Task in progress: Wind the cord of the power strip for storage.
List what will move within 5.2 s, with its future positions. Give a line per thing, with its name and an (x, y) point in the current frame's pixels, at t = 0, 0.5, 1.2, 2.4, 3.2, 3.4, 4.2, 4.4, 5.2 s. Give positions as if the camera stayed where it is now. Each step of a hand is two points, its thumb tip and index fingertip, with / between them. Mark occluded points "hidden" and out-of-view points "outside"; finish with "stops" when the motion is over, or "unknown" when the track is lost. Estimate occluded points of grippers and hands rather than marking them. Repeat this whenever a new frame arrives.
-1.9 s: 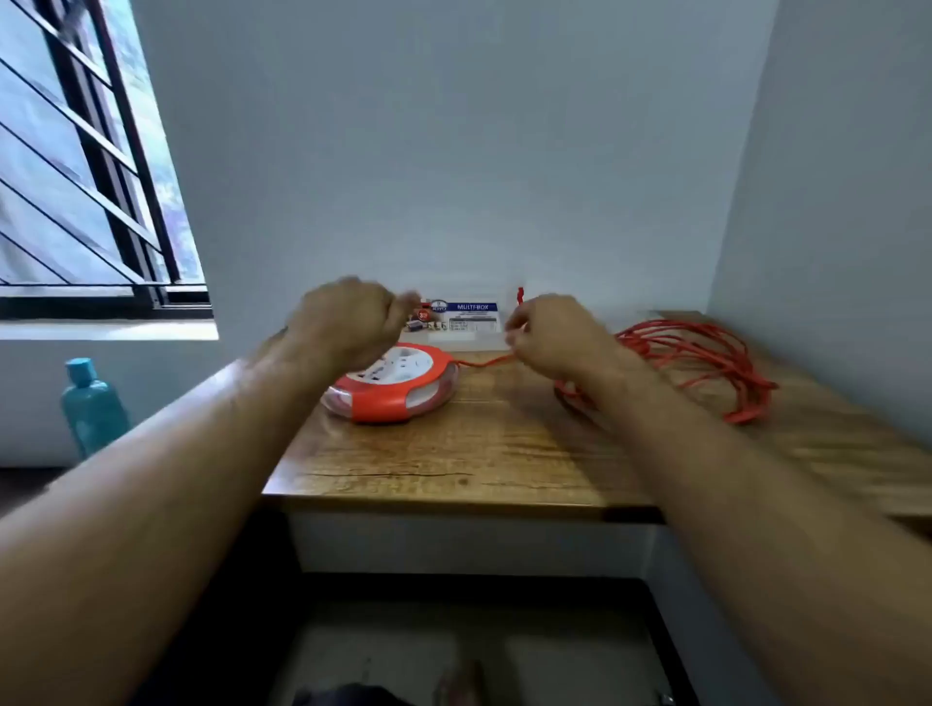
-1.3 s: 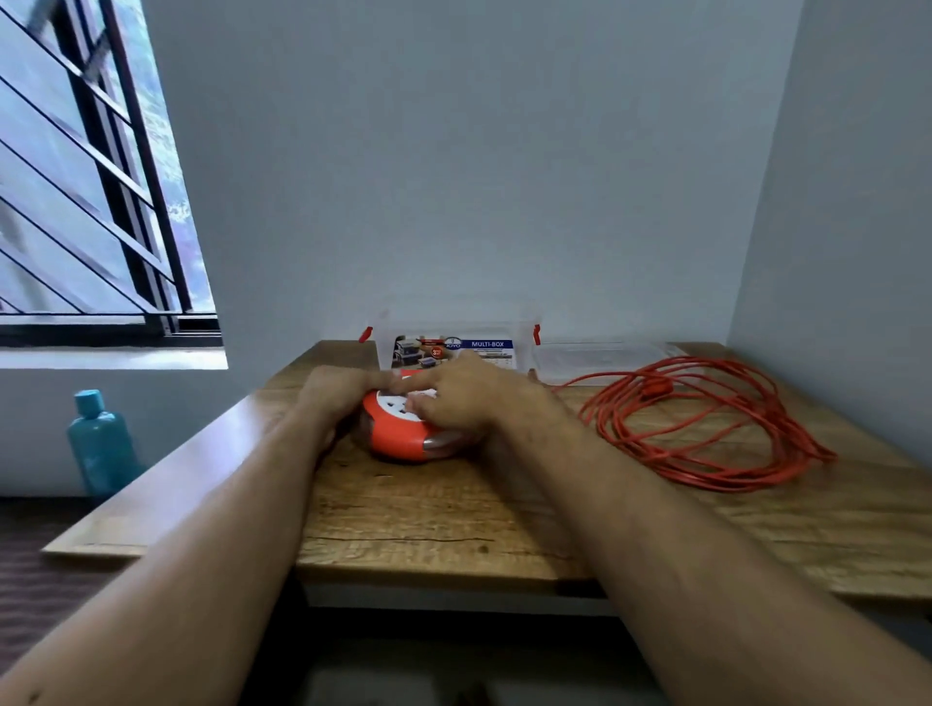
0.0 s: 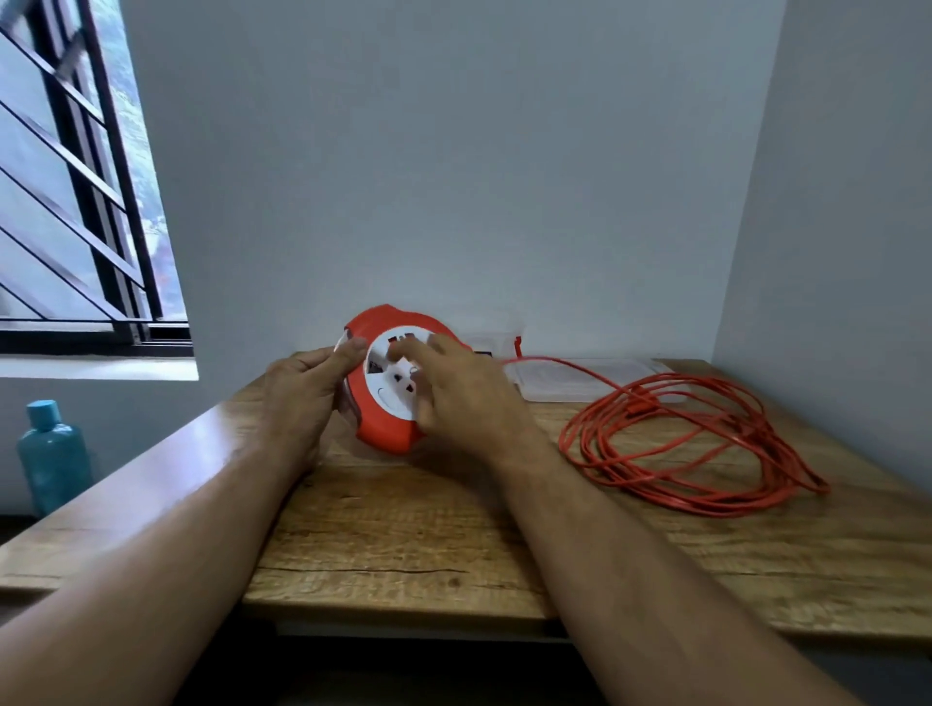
round red and white power strip reel: (403, 377) (391, 378) (388, 373) (407, 356) (401, 370) (395, 369) (390, 354) (385, 358) (432, 276)
left hand: (361, 336)/(374, 350) (352, 334)/(365, 345) (354, 328)/(364, 346) (376, 312)/(378, 320) (372, 320)/(375, 338) (365, 318)/(370, 332) (351, 312)/(362, 318) (350, 317)/(362, 320) (397, 234)/(402, 245)
right hand: (405, 381)/(391, 345) (391, 416)/(370, 349) (399, 412)/(372, 351) (384, 356)/(436, 311) (432, 405)/(389, 353) (430, 387)/(372, 361) (412, 393)/(375, 376) (412, 400)/(365, 375) (419, 266)/(459, 241)

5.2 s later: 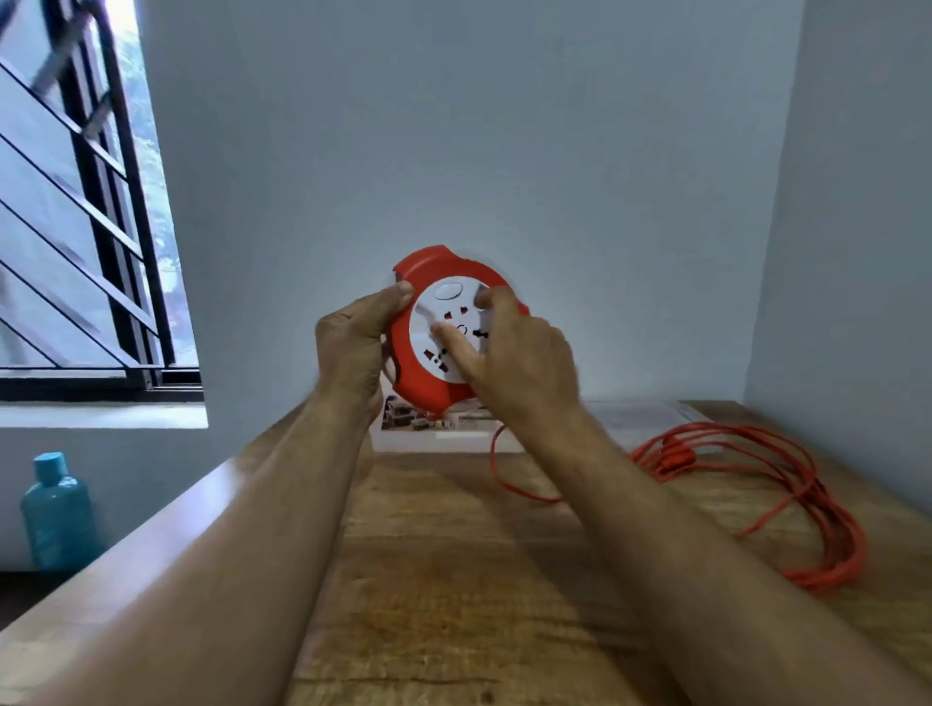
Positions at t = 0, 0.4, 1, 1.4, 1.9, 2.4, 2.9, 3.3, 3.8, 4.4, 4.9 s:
round red and white power strip reel: (453, 330) (445, 364) (456, 396) (444, 414) (449, 408) (444, 392) (438, 388) (460, 371) (449, 382) (449, 379) (429, 403)
left hand: (416, 288)/(420, 297) (413, 323)/(416, 331) (429, 350)/(428, 360) (422, 365)/(422, 373) (427, 365)/(429, 369) (418, 352)/(420, 360) (408, 344)/(407, 348) (410, 333)/(415, 341) (410, 337)/(416, 345) (414, 339)/(417, 346) (407, 358)/(412, 364)
right hand: (439, 320)/(480, 291) (442, 409)/(421, 341) (452, 378)/(486, 365) (459, 428)/(427, 373) (434, 421)/(456, 366) (446, 438)/(425, 381) (429, 433)/(420, 365) (462, 358)/(490, 349) (451, 413)/(428, 354) (475, 394)/(477, 350) (446, 444)/(412, 413)

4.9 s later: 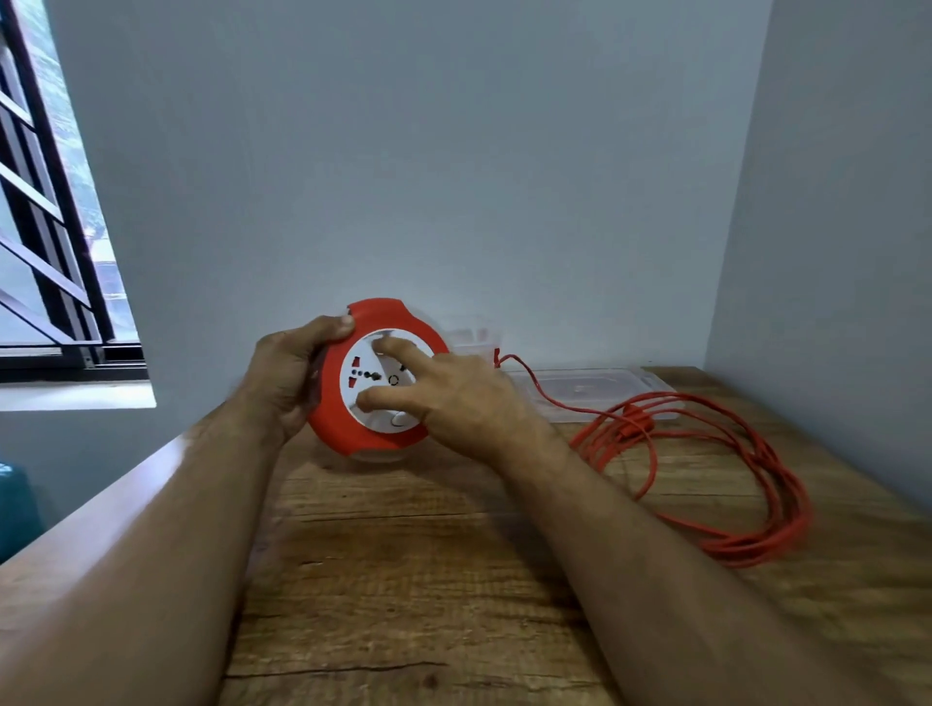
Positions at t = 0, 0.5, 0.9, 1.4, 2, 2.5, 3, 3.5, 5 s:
round red and white power strip reel: (382, 378) (398, 355) (410, 346) (409, 349) (393, 362) (382, 376) (415, 356) (398, 361) (384, 374)
left hand: (355, 330)/(364, 336) (363, 318)/(383, 318) (367, 302)/(376, 305) (371, 310)/(375, 311) (359, 313)/(363, 317) (352, 324)/(359, 331) (382, 312)/(392, 314) (368, 315)/(377, 317) (352, 322)/(377, 331)
right hand: (400, 420)/(362, 390) (372, 362)/(415, 315) (409, 319)/(444, 310) (391, 374)/(404, 307) (419, 396)/(376, 369) (409, 421)/(357, 394) (410, 325)/(457, 327) (402, 406)/(387, 340) (413, 418)/(372, 393)

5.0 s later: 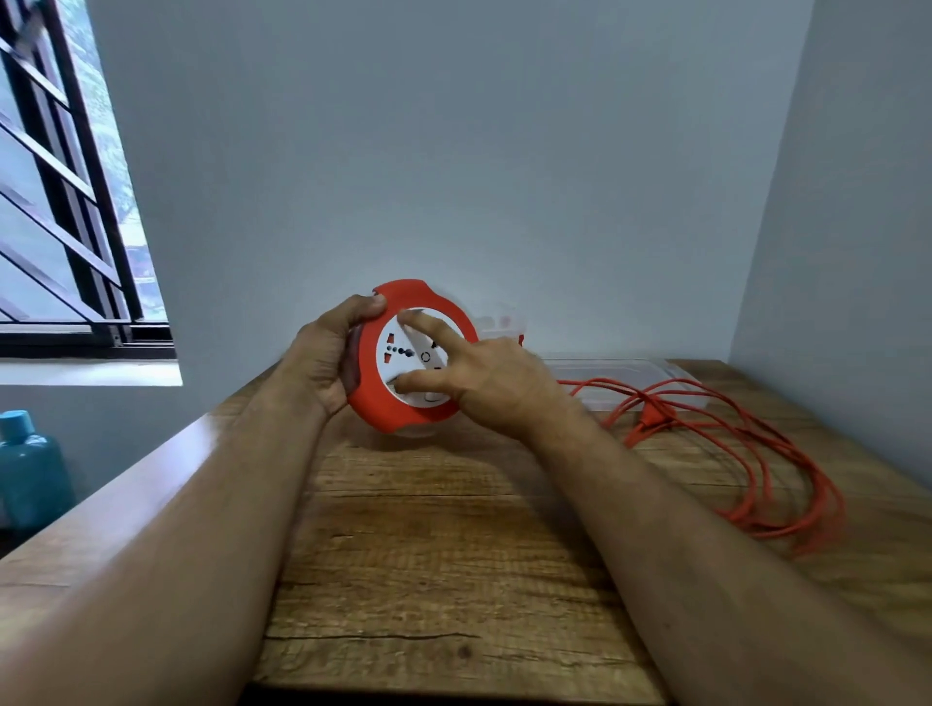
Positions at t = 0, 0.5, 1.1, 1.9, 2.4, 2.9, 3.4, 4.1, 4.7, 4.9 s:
round red and white power strip reel: (412, 357) (419, 353) (421, 335) (415, 330) (419, 326) (435, 338) (404, 316) (381, 310) (422, 326) (430, 330)
red power cord with plug: (721, 454) (701, 451) (665, 442) (665, 442) (640, 444) (641, 445) (633, 439) (578, 437) (605, 439) (609, 438)
left hand: (382, 304)/(405, 313) (397, 312)/(407, 309) (381, 288)/(388, 287) (374, 288)/(388, 288) (383, 290)/(386, 283) (406, 298)/(403, 289) (352, 281)/(354, 283) (317, 278)/(333, 274) (379, 289)/(385, 284) (395, 291)/(394, 280)
right hand: (440, 401)/(400, 375) (397, 360)/(454, 316) (471, 358)/(479, 336) (418, 345)/(429, 295) (424, 355)/(401, 295) (413, 347)/(447, 290) (512, 315)/(517, 280) (554, 359)/(577, 359) (425, 364)/(396, 295) (412, 345)/(434, 283)

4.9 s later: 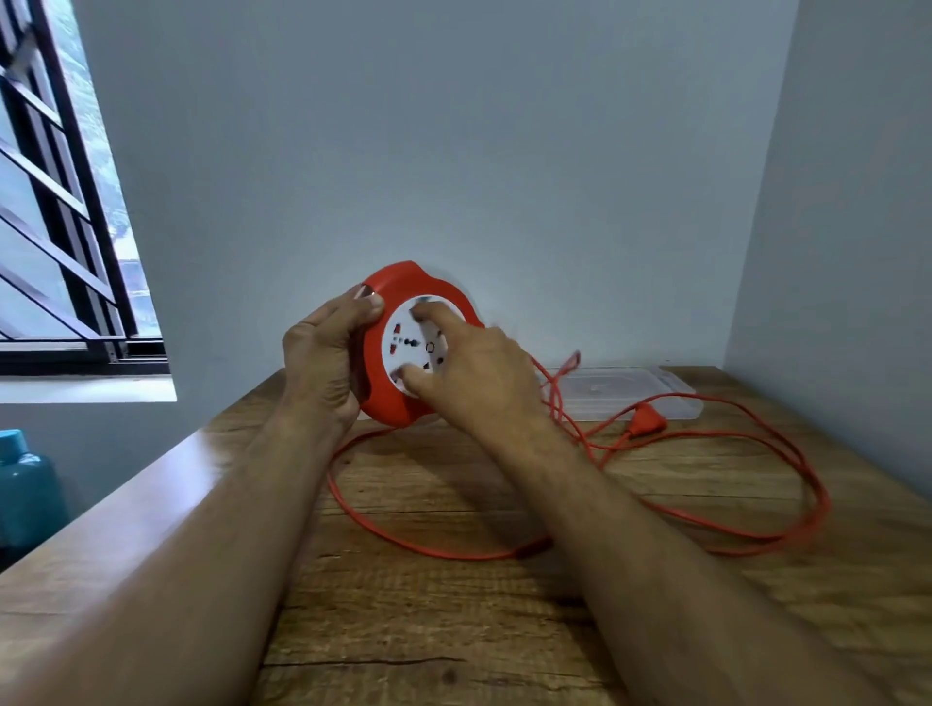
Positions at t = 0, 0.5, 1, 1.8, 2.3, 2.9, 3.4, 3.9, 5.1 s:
round red and white power strip reel: (418, 344) (424, 354) (408, 364) (416, 367) (405, 348) (393, 322) (393, 335) (376, 333) (394, 332)
red power cord with plug: (597, 451) (606, 449) (610, 448) (610, 446) (563, 443) (563, 440) (580, 452) (574, 434) (554, 437)
left hand: (382, 306)/(382, 294) (394, 311)/(397, 310) (369, 310)/(392, 319) (389, 314)/(401, 317) (355, 295)/(361, 297) (323, 283)/(337, 283) (339, 295)/(344, 298) (319, 298)/(322, 299) (321, 296)/(333, 298)
right hand: (399, 359)/(421, 297) (435, 359)/(425, 338) (453, 388)/(395, 389) (435, 361)/(401, 332) (504, 377)/(489, 348) (511, 305)/(507, 311) (522, 315)/(516, 344) (592, 317)/(561, 344) (543, 360)/(538, 356)

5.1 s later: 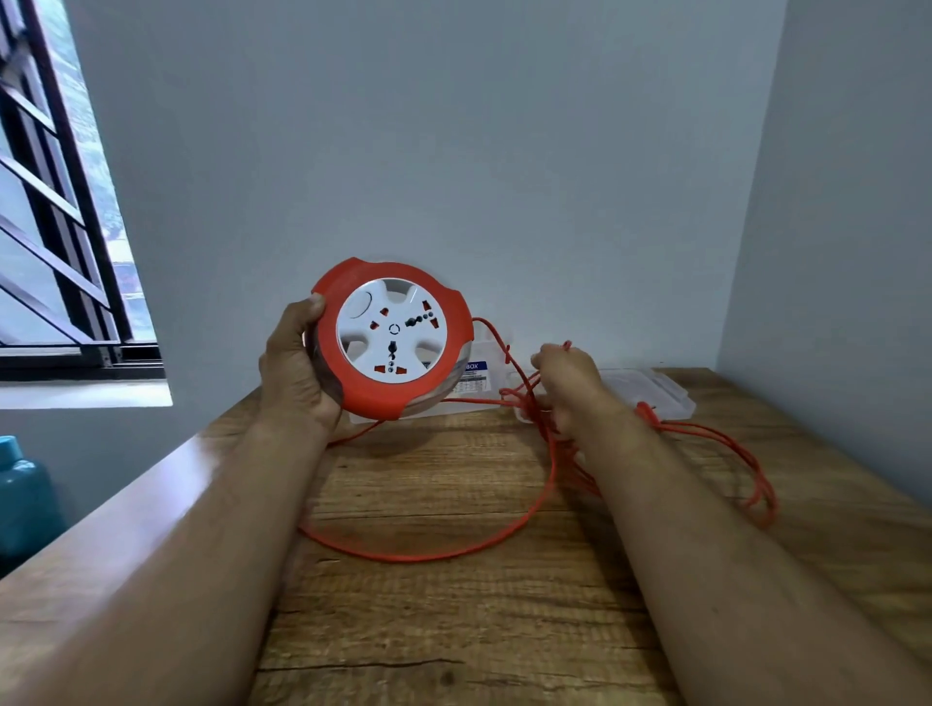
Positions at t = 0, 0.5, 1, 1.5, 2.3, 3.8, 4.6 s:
round red and white power strip reel: (390, 338) (371, 339) (380, 317) (395, 351) (434, 356) (443, 356) (424, 352)
red power cord with plug: (549, 440) (556, 430) (567, 443) (584, 453) (576, 407) (566, 408) (563, 397)
left hand: (318, 302)/(329, 304) (317, 311)/(312, 317) (312, 293)/(320, 293) (354, 315)/(358, 313) (411, 325)/(404, 301) (418, 313)/(415, 298) (396, 310)/(391, 303)
right hand: (538, 363)/(533, 360) (495, 360)/(460, 351) (472, 445)/(473, 418) (419, 399)/(400, 342) (436, 330)/(430, 356) (441, 325)/(437, 364) (415, 374)/(414, 305)

